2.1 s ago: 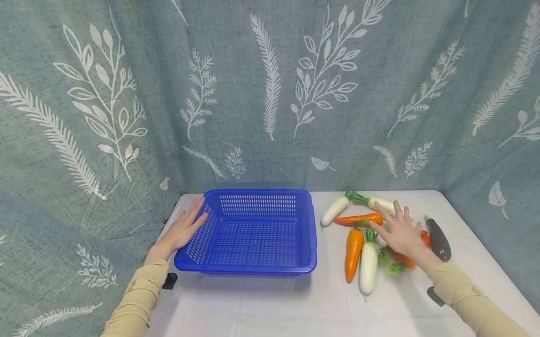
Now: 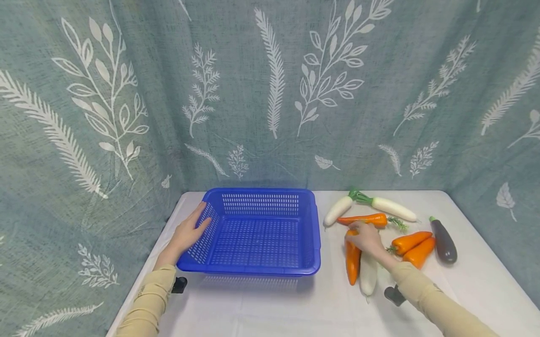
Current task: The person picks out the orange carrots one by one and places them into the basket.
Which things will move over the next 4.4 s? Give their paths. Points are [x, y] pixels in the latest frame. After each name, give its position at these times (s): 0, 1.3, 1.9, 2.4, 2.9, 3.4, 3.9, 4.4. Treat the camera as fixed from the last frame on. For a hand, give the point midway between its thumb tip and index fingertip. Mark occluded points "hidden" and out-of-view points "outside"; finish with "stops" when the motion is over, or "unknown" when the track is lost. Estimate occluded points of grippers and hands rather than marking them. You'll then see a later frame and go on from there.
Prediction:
orange carrot: [353, 255] [347, 253] [346, 253] [345, 253] [345, 254] [347, 248] [346, 243] [346, 230]
right hand: [335, 230] [328, 233] [328, 233] [327, 233] [326, 231] [329, 224] [332, 220] [336, 207]

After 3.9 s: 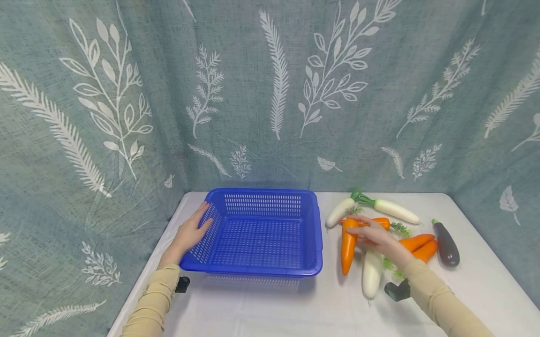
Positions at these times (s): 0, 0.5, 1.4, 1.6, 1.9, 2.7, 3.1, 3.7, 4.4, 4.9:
orange carrot: [348, 244] [349, 232] [333, 230] [329, 229] [320, 228] [299, 228] [286, 232] [275, 235] [263, 237] [259, 239]
right hand: [334, 221] [338, 209] [325, 207] [322, 207] [314, 205] [295, 205] [283, 209] [272, 213] [262, 214] [256, 218]

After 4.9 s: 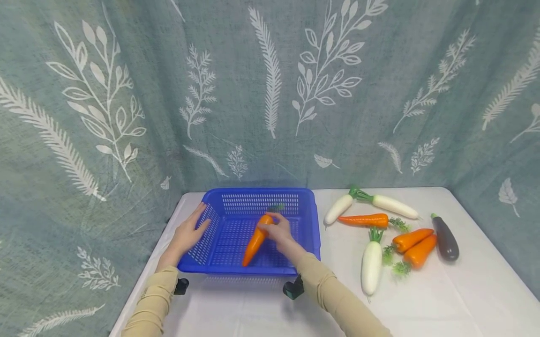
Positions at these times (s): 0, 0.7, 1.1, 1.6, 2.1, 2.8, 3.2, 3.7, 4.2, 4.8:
orange carrot: [256, 240] [265, 244] [265, 244] [260, 244] [251, 244] [244, 243] stops
right hand: [253, 218] [257, 225] [257, 226] [255, 231] [245, 236] [240, 242] [241, 242] [240, 241] [239, 236] [241, 230]

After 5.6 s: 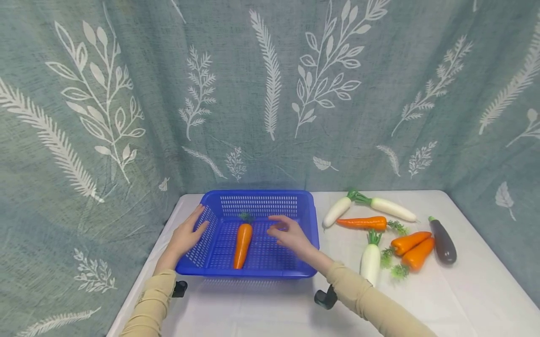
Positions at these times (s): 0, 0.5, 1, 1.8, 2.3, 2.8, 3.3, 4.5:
right hand: [257, 223] [273, 226] [291, 221] [331, 220] [361, 216] [369, 215] [366, 217] [362, 217]

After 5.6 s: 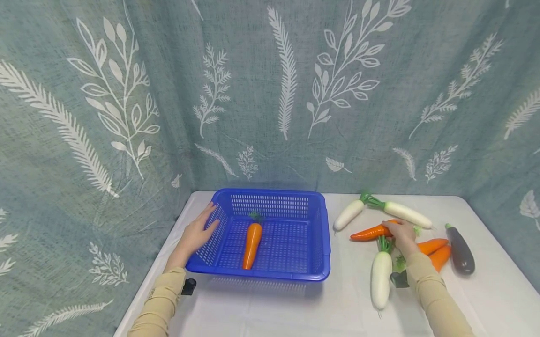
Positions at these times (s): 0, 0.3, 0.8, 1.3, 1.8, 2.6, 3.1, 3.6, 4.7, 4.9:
orange carrot: [376, 232] [376, 231] [376, 231] [376, 229] [379, 225] [377, 218] [366, 218] [350, 218] [320, 227] [316, 226]
right hand: [374, 222] [374, 222] [374, 222] [376, 218] [379, 214] [374, 204] [362, 204] [346, 204] [316, 209] [311, 208]

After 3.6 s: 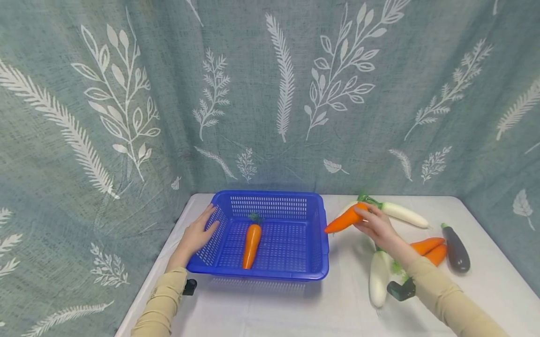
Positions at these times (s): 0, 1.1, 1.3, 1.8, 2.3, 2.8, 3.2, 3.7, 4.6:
orange carrot: [348, 218] [318, 227] [314, 226] [301, 228] [291, 234] [282, 239] [277, 242] [272, 244] [267, 246]
right hand: [344, 205] [314, 210] [309, 208] [299, 209] [288, 213] [279, 219] [274, 222] [267, 225] [260, 227]

